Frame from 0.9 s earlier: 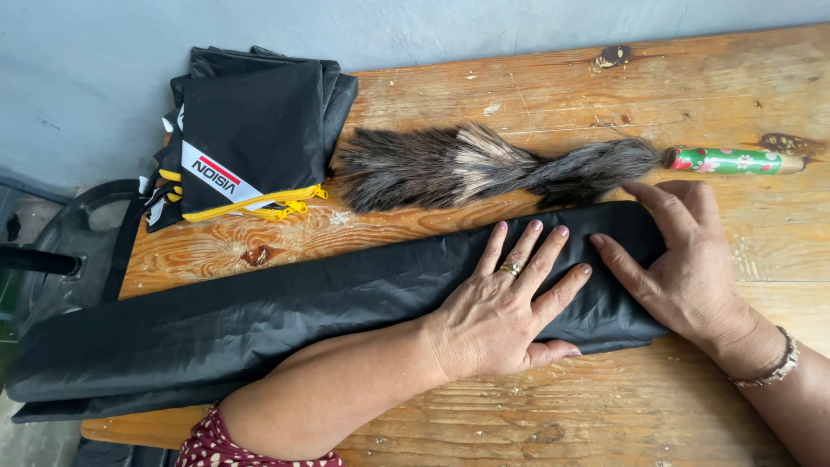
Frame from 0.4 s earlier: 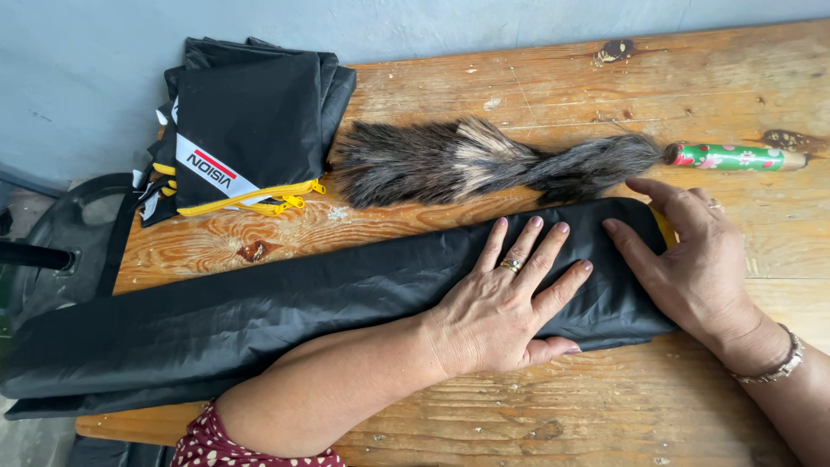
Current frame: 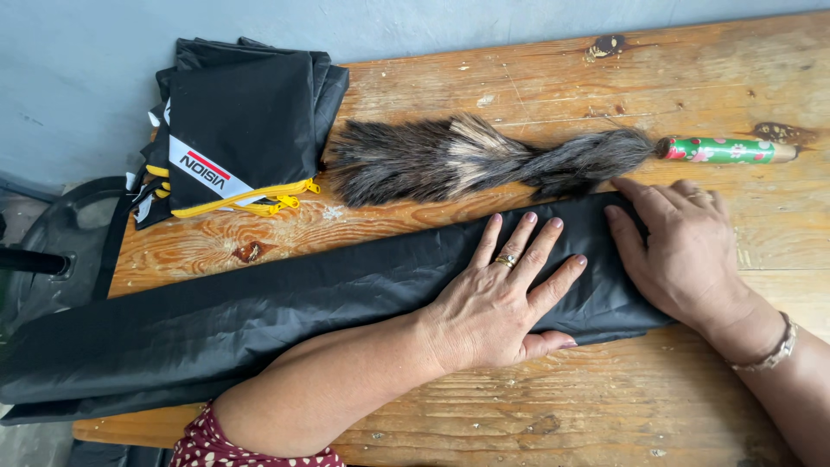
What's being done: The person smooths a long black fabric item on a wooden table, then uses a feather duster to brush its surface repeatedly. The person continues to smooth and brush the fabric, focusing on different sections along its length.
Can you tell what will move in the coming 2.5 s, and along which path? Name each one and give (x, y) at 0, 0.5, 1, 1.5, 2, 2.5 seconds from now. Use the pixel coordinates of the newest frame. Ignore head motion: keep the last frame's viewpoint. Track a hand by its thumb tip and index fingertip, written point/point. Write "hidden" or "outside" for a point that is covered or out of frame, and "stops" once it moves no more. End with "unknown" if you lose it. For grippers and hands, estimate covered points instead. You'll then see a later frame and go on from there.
right hand: (611, 214)/(618, 183) (568, 282)/(629, 196) (616, 219)/(633, 193) (635, 200)/(637, 226) (627, 215)/(658, 206) (621, 221)/(646, 235)

